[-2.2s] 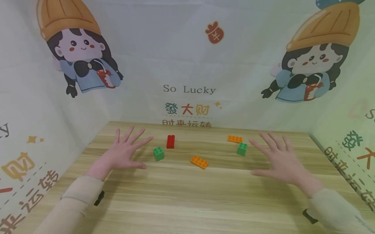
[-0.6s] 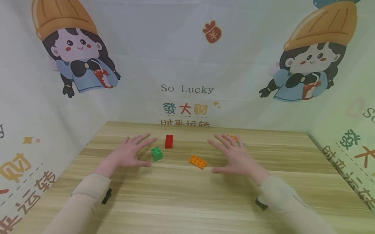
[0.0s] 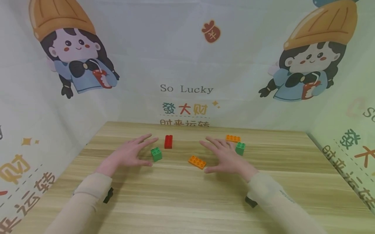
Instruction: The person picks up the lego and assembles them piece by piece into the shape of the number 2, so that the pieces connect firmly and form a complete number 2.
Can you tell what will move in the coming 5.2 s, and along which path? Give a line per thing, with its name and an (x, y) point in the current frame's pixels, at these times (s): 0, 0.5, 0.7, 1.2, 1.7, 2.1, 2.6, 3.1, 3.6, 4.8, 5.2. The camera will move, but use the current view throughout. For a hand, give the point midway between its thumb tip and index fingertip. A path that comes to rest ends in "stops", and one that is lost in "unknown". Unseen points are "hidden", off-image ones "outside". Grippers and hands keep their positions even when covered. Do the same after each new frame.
flat orange lego plate: (197, 162) (197, 162) (197, 162) (197, 162) (197, 161) (197, 161) (200, 163) (200, 163) (201, 166) (204, 174) (205, 176)
left hand: (154, 149) (154, 150) (155, 150) (156, 150) (155, 150) (155, 150) (155, 150) (155, 150) (156, 151) (158, 152) (160, 154)
right hand: (197, 153) (195, 154) (195, 155) (193, 157) (193, 159) (194, 160) (197, 162) (198, 163) (200, 164) (204, 171) (205, 174)

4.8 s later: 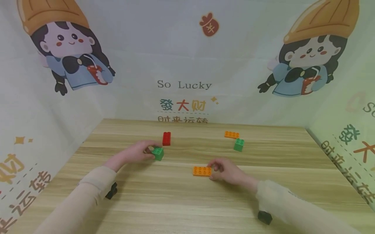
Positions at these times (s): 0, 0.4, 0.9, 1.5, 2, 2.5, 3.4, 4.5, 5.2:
square green lego brick: (158, 153) (160, 155) (162, 157) (167, 160) (173, 162) (182, 164) (192, 166) (197, 170) (197, 171)
left hand: (156, 150) (158, 151) (161, 153) (165, 155) (172, 156) (179, 158) (189, 161) (192, 163) (191, 164)

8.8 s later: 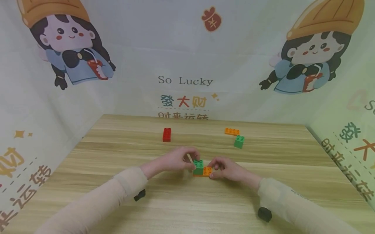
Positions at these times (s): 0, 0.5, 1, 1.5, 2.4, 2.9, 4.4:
left hand: (192, 161) (192, 162) (193, 162) (193, 162) (192, 161) (193, 161) (190, 151)

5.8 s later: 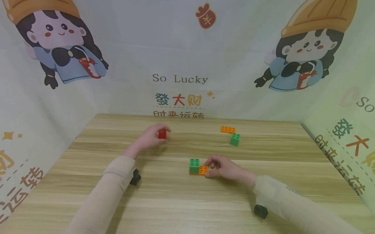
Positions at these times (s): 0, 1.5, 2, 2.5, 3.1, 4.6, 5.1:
long red lego brick: (162, 133) (167, 142) (167, 141) (168, 143) (171, 144) (176, 146) (180, 147)
left hand: (165, 134) (166, 143) (166, 140) (165, 142) (167, 142) (172, 144) (176, 145)

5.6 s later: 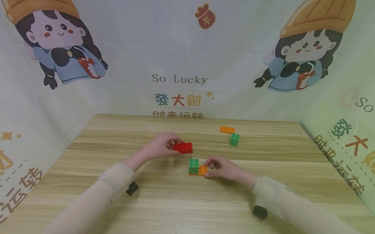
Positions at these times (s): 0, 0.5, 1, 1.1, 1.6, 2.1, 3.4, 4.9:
long red lego brick: (183, 148) (186, 149) (188, 149) (189, 149) (191, 151) (195, 154) (198, 160) (199, 161)
left hand: (178, 146) (181, 147) (182, 148) (182, 148) (182, 149) (184, 152) (187, 158) (188, 157)

